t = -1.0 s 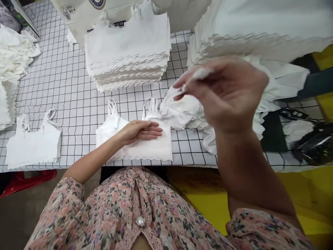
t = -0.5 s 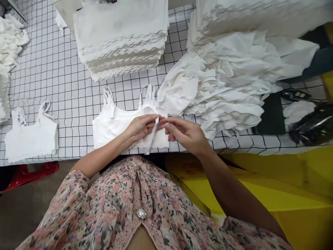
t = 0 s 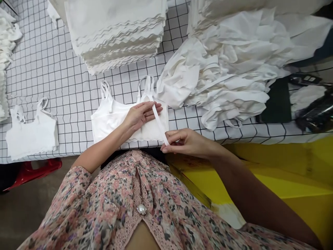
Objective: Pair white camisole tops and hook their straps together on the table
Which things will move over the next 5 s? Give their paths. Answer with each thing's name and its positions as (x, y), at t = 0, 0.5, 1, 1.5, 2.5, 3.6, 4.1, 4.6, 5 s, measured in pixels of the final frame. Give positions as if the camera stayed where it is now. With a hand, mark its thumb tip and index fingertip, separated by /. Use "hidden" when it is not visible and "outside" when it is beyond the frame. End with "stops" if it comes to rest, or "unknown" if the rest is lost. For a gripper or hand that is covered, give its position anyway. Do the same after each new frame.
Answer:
left hand: (154, 101)/(155, 104) (157, 114)/(157, 118) (155, 112)/(151, 115) (138, 116)/(136, 111) (143, 116)/(143, 117) (143, 114)/(140, 118) (143, 116)/(141, 116) (142, 117)/(141, 117) (141, 116)/(140, 118)
right hand: (160, 154)/(172, 155) (157, 111)/(159, 113) (148, 113)/(151, 114) (148, 100)/(153, 105) (143, 111)/(146, 115) (141, 110)/(144, 113) (150, 101)/(143, 104) (161, 90)/(150, 93) (160, 83)/(153, 88)

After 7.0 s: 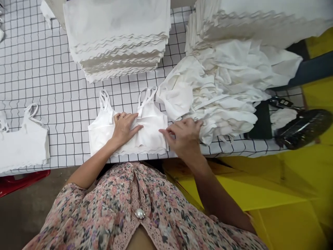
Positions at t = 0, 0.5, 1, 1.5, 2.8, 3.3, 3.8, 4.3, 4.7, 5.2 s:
white camisole top: (129, 135) (132, 135) (132, 135) (131, 135) (125, 150) stops
white camisole top: (178, 89) (178, 89) (178, 89) (178, 89) (185, 45) (116, 66) (100, 83) (148, 77) (156, 63) (155, 67)
left hand: (140, 125)/(138, 117) (129, 136)/(126, 118) (98, 140)/(92, 141) (94, 134)/(92, 134) (223, 86)/(197, 67) outside unknown
right hand: (160, 129)/(167, 134) (155, 136)/(160, 125) (154, 150)/(163, 132) (142, 151)/(151, 131) outside outside (87, 59)/(106, 72) unknown

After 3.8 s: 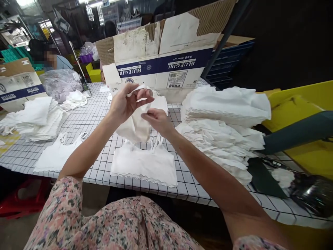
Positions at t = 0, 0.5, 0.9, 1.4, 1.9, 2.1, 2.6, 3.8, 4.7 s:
white camisole top: (135, 124) (162, 126) (167, 121) (167, 124) (177, 106) (170, 114) (154, 112) (152, 109) (149, 115)
left hand: (136, 78)/(138, 94) (146, 108)/(148, 112) (156, 138)/(159, 129) (143, 134)/(141, 131) (163, 116)/(161, 118) (162, 107)/(154, 117) (140, 93)/(136, 104) (135, 89)/(132, 96) (139, 97)/(136, 102)
right hand: (138, 113)/(142, 119) (167, 99)/(168, 106) unknown

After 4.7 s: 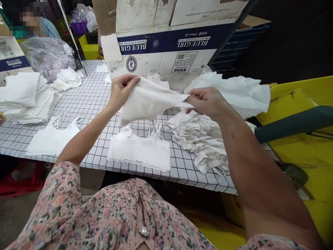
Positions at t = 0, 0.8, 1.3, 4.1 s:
white camisole top: (148, 101) (151, 112) stops
left hand: (142, 78)/(138, 84) (153, 94)/(150, 95) (156, 97)/(150, 102) (123, 104)/(119, 102)
right hand: (177, 101)/(183, 103) (161, 105)/(171, 102) (159, 99)/(166, 93) unknown

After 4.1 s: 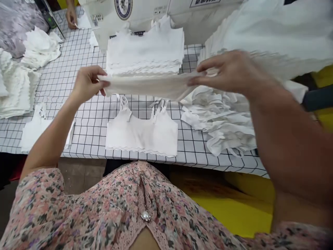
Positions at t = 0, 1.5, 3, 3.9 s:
white camisole top: (151, 86) (142, 135) (144, 135) (142, 138)
left hand: (112, 80)/(106, 78) (120, 126)/(122, 122) (126, 113)/(126, 113) (130, 118)/(134, 122)

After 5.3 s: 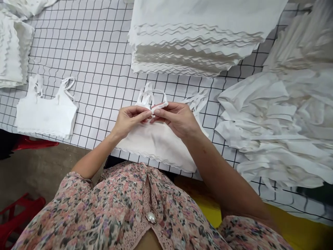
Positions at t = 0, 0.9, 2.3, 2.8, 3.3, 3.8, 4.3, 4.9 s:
white camisole top: (159, 139) (159, 140) (161, 139) (159, 140) (159, 136) (162, 135) (168, 138) (165, 137)
left hand: (155, 112)/(151, 115) (147, 125)/(143, 125) (144, 126)/(141, 128) (144, 125)/(138, 124) (146, 138)/(148, 117) (192, 104)/(187, 106) (198, 112)/(196, 116) (193, 116)/(191, 118)
right hand: (153, 112)/(153, 112) (149, 119)/(151, 123) (150, 117)/(138, 115) (159, 89)/(148, 93) (165, 152)/(176, 131) (212, 105)/(204, 103) (222, 103)/(205, 103) (217, 120)/(222, 120)

